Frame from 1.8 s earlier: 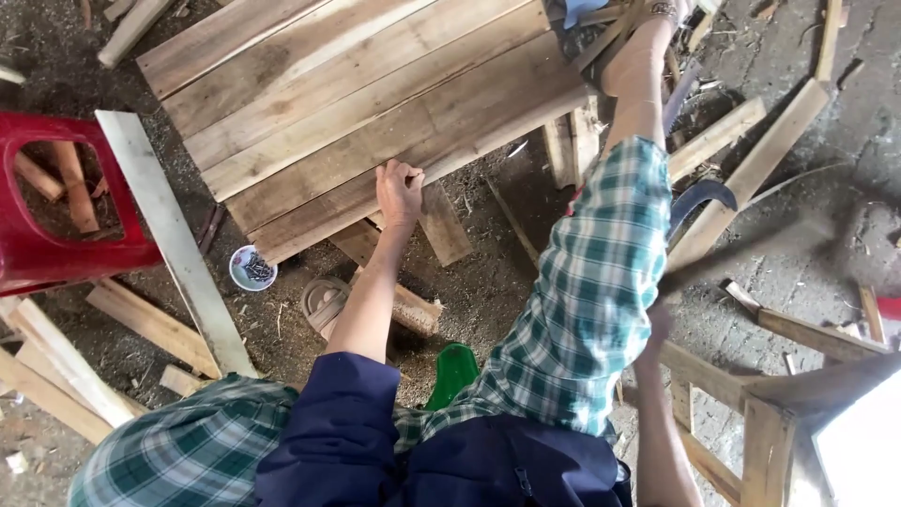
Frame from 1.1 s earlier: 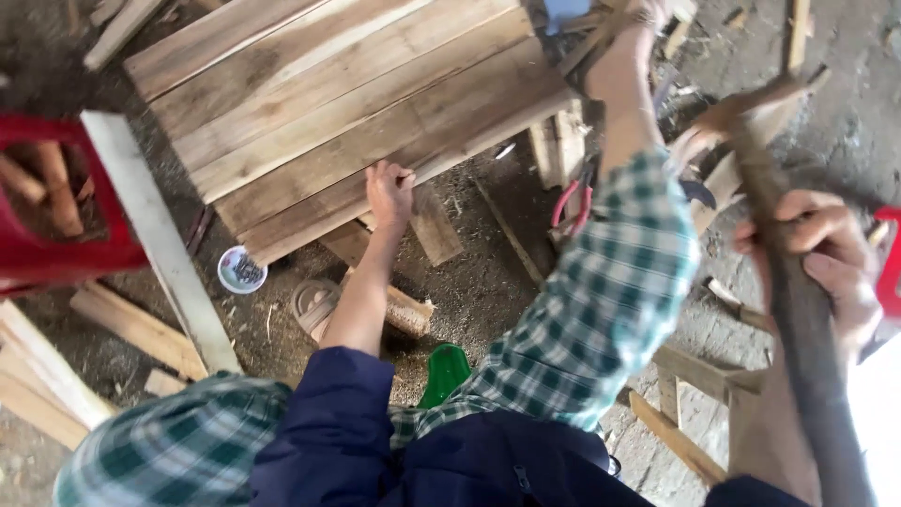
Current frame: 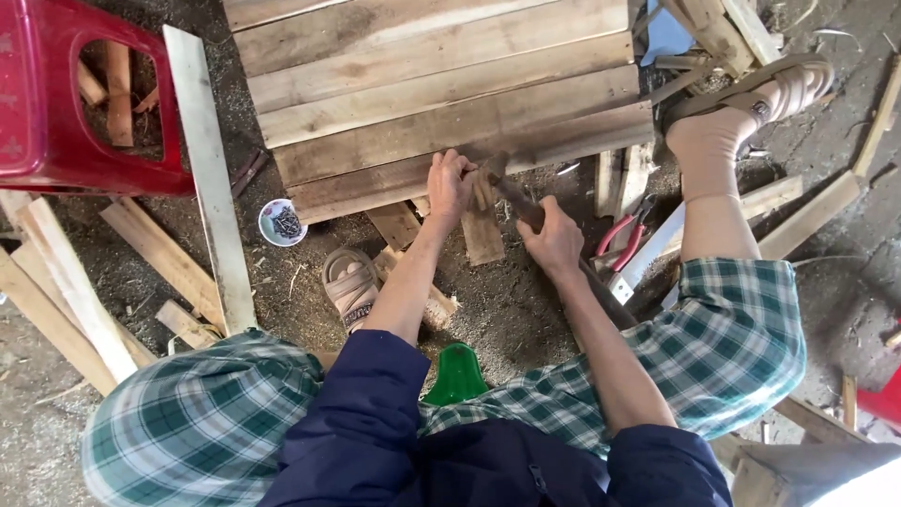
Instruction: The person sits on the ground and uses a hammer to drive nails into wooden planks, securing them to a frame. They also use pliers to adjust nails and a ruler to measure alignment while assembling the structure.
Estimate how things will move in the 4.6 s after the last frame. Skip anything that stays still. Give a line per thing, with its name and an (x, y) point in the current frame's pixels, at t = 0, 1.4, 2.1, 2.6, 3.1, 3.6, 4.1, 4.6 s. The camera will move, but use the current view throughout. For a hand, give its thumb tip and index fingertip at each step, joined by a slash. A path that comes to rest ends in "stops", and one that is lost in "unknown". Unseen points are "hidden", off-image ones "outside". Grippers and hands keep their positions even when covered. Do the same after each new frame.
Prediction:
left hand: (478, 176)/(471, 173) (477, 177)/(470, 176) (476, 174)/(474, 170) (474, 175)/(471, 172) (477, 172)/(474, 170) (447, 164)/(443, 159) (288, 180)/(287, 186) (291, 176)/(286, 183)
right hand: (517, 222)/(537, 217) (506, 210)/(521, 217) (509, 209)/(523, 215) (501, 212)/(516, 218) (503, 210)/(515, 213) (510, 207)/(521, 213) stops

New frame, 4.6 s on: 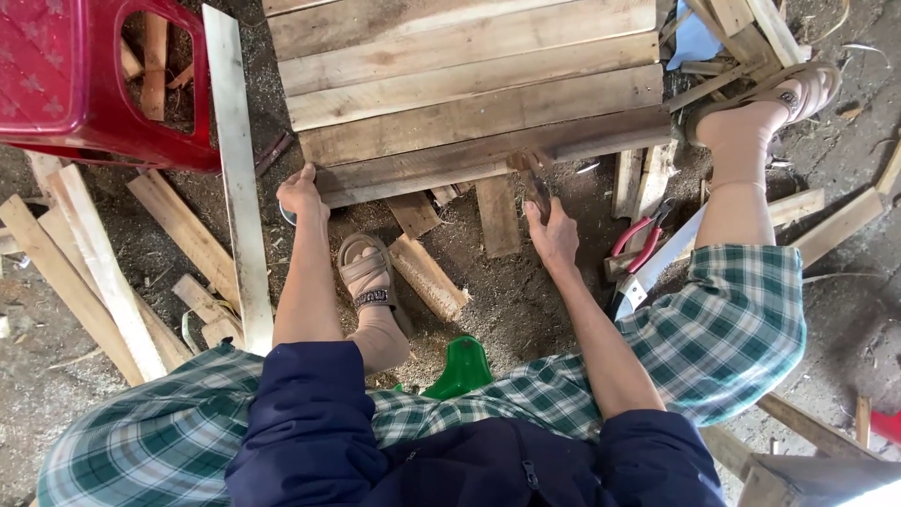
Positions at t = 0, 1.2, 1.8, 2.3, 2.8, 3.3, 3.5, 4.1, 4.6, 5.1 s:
claw hammer with long dark handle: (555, 235) (556, 233) (564, 229) (559, 235) (565, 235) (566, 235) (564, 236) (559, 254) (567, 245) (567, 242)
left hand: (311, 162)/(306, 169) (306, 164)/(308, 171) (306, 166)/(307, 173) (306, 165)/(308, 173) (312, 165)/(304, 168) (498, 175)/(491, 157) (496, 176)/(490, 166) (497, 161)/(488, 169) (473, 178)/(464, 166) (425, 173)/(424, 195)
right hand: (528, 203)/(541, 211) (526, 200)/(538, 207) (534, 198)/(541, 203) (526, 203)/(541, 205) (558, 196)/(557, 198) (560, 200)/(554, 221) (557, 199)/(553, 221) (548, 220)/(548, 242) (555, 212)/(551, 233) (553, 211)/(550, 228)

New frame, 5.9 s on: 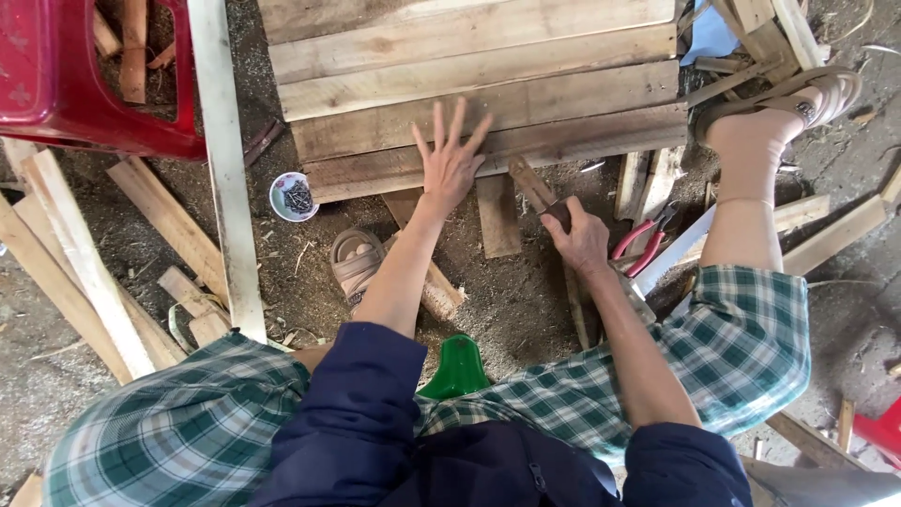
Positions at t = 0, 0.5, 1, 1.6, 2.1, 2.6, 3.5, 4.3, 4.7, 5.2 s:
claw hammer with long dark handle: (577, 239) (553, 282) (537, 282) stops
red-handled pliers: (645, 241) (645, 241) (646, 231) (640, 223) (578, 143) (549, 123) (546, 129) (550, 138) (553, 155) (610, 179)
right hand: (541, 215)/(563, 216) (536, 266)/(553, 262) (617, 239)/(637, 235) (642, 213)/(636, 218) (572, 161)/(552, 127) (547, 141)/(519, 109) (543, 140)/(530, 117) (540, 145)/(542, 137) (549, 160)/(555, 165) (583, 177)/(603, 162)

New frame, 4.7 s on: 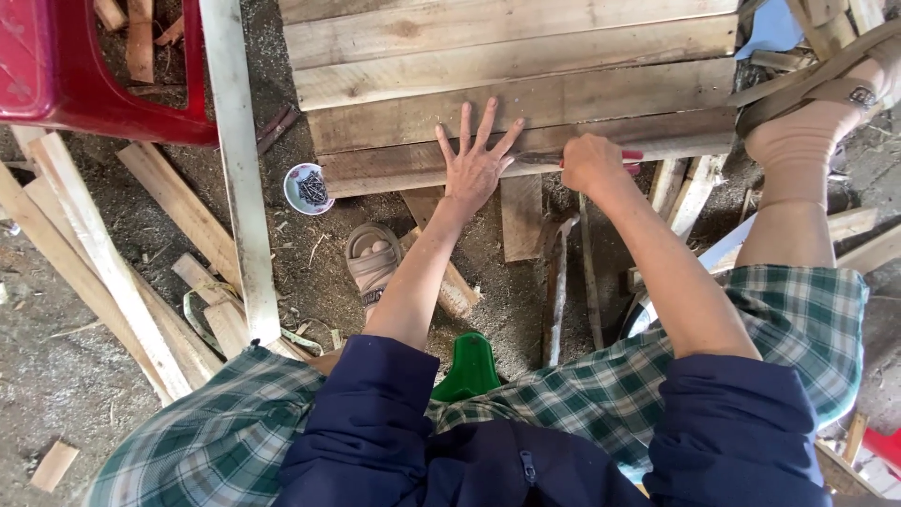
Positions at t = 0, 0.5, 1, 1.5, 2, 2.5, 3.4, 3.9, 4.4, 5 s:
claw hammer with long dark handle: (555, 284) (555, 284) (555, 284) (555, 284) (550, 292) (554, 291) (657, 163) (660, 154) (654, 140) (651, 158)
red-handled pliers: (580, 159) (646, 198) (607, 237) (602, 239) (601, 247) stops
left hand: (507, 155)/(523, 119) (508, 157)/(521, 125) (516, 159)/(513, 156) (513, 160)/(509, 156) (512, 162)/(511, 155) (509, 163)/(508, 155) (500, 162)/(498, 122) stops
right hand: (574, 162)/(580, 167) (611, 184)/(634, 169) (594, 243)/(593, 231) (584, 236)/(610, 224) (534, 271)/(559, 269) (537, 273)/(556, 265) (571, 128)/(575, 125) (570, 113)/(571, 116) (569, 112)/(569, 104) (567, 128)/(569, 122)

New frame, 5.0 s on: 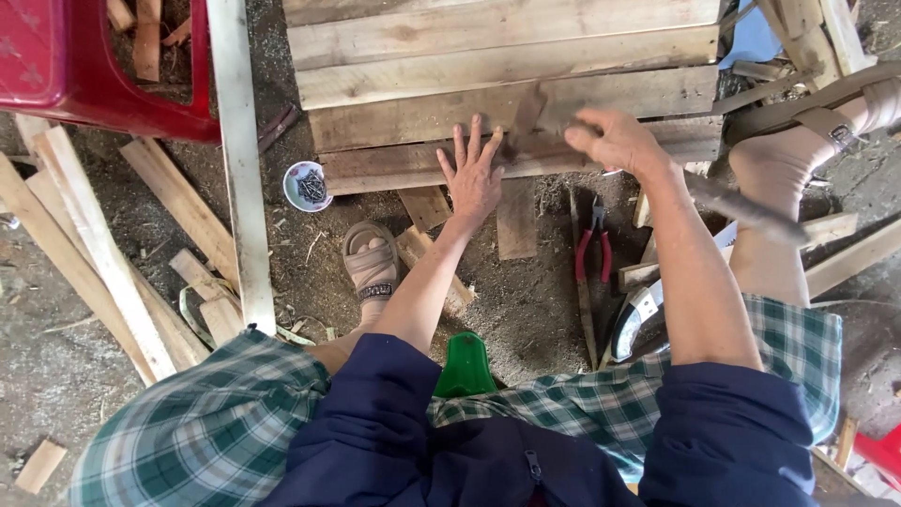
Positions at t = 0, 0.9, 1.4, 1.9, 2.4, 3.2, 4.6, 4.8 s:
claw hammer with long dark handle: (648, 166) (630, 246) (594, 247) (593, 251) (588, 252) (588, 253) (486, 270) (488, 270)
left hand: (498, 168)/(497, 127) (507, 179)/(508, 133) (513, 170)/(513, 161) (515, 173)/(516, 162) (514, 171)/(512, 163) (327, 143)/(317, 150) (331, 145)/(331, 147) (331, 145)/(332, 148)
right hand: (566, 135)/(568, 129) (622, 198)/(621, 190) (574, 212)/(586, 205) (560, 218)/(563, 220) (552, 218)/(564, 215) (556, 212)/(560, 217) (471, 204)/(472, 216) (478, 203)/(475, 218)

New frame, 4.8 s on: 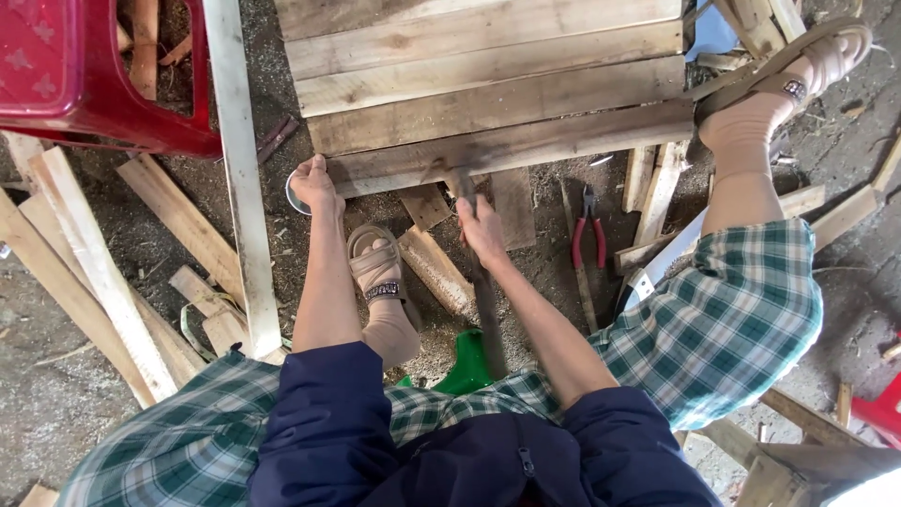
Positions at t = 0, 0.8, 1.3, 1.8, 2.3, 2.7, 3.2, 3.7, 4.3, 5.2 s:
claw hammer with long dark handle: (479, 261) (475, 248) (561, 217) (557, 213) (556, 214) (557, 211) (557, 210) (559, 209) (561, 214) (565, 192)
long pale straight wooden slat: (241, 166) (241, 166) (241, 166) (241, 166) (241, 166) (241, 166) (241, 166) (238, 153) (288, 142) (294, 146)
left hand: (319, 153)/(319, 156) (316, 154)/(319, 157) (316, 155)/(316, 162) (314, 156)/(314, 163) (314, 155)/(314, 162) (264, 132)/(260, 139) (202, 226)/(184, 225) (282, 245)/(272, 237) (321, 221)/(310, 211) (332, 227)/(323, 212)
right hand: (464, 198)/(462, 214) (480, 184)/(474, 196) (588, 175)/(599, 174) (590, 168)/(595, 162) (589, 169)/(593, 164) (590, 166)/(597, 162) (591, 164)/(594, 159) (591, 166)/(593, 161) (594, 172)/(596, 167) (603, 154)/(599, 156)

